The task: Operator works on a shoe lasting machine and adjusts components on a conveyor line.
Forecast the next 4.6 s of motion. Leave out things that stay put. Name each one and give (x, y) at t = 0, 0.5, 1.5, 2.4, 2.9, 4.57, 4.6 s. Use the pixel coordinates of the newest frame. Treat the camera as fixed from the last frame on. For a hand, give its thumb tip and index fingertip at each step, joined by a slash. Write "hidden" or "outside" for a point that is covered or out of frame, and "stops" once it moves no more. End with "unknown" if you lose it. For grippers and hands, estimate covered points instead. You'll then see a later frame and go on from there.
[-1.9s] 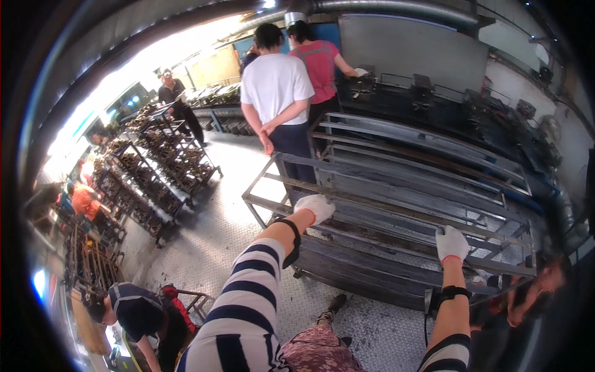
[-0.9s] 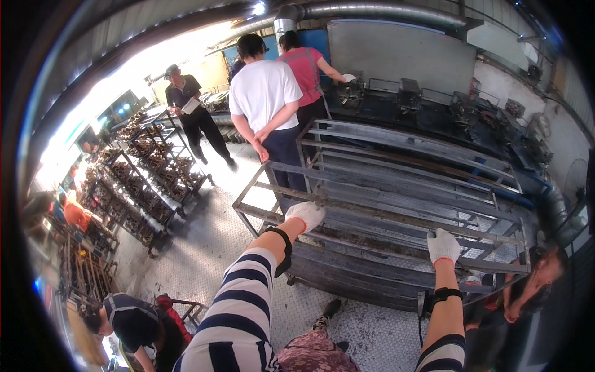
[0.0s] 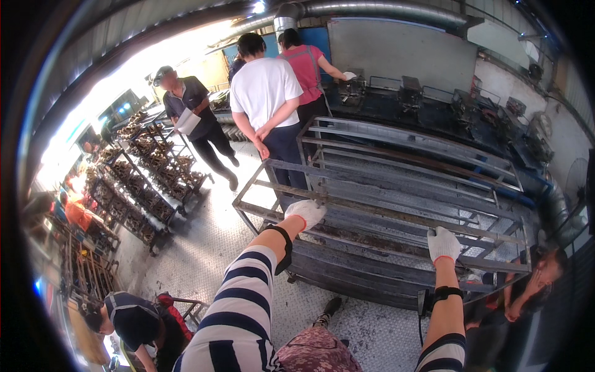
long metal rack trolley: (377, 228) (379, 228) (375, 234) (386, 220) (447, 250) (386, 218) (386, 218)
left hand: (324, 208)/(316, 211) (324, 207)/(319, 208) (325, 209)/(316, 214) (335, 249)/(332, 236) (333, 241)/(338, 234) (322, 242)/(317, 230) (322, 242)/(318, 230)
right hand: (432, 230)/(438, 234) (433, 231)/(439, 235) (433, 232)/(439, 236) (435, 245)/(439, 245) (423, 238)/(426, 244) stops

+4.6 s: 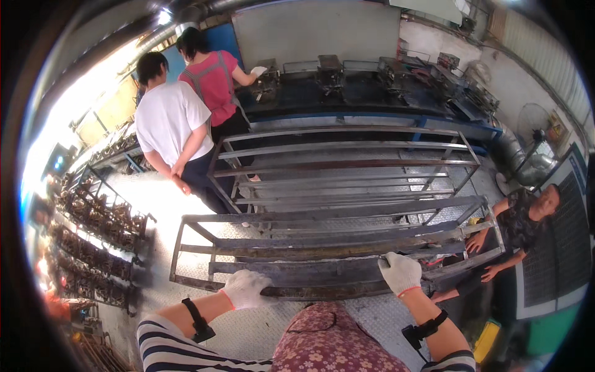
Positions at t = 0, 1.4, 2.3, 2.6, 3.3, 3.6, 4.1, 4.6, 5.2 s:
long metal rack trolley: (335, 253) (312, 253) (316, 251) stops

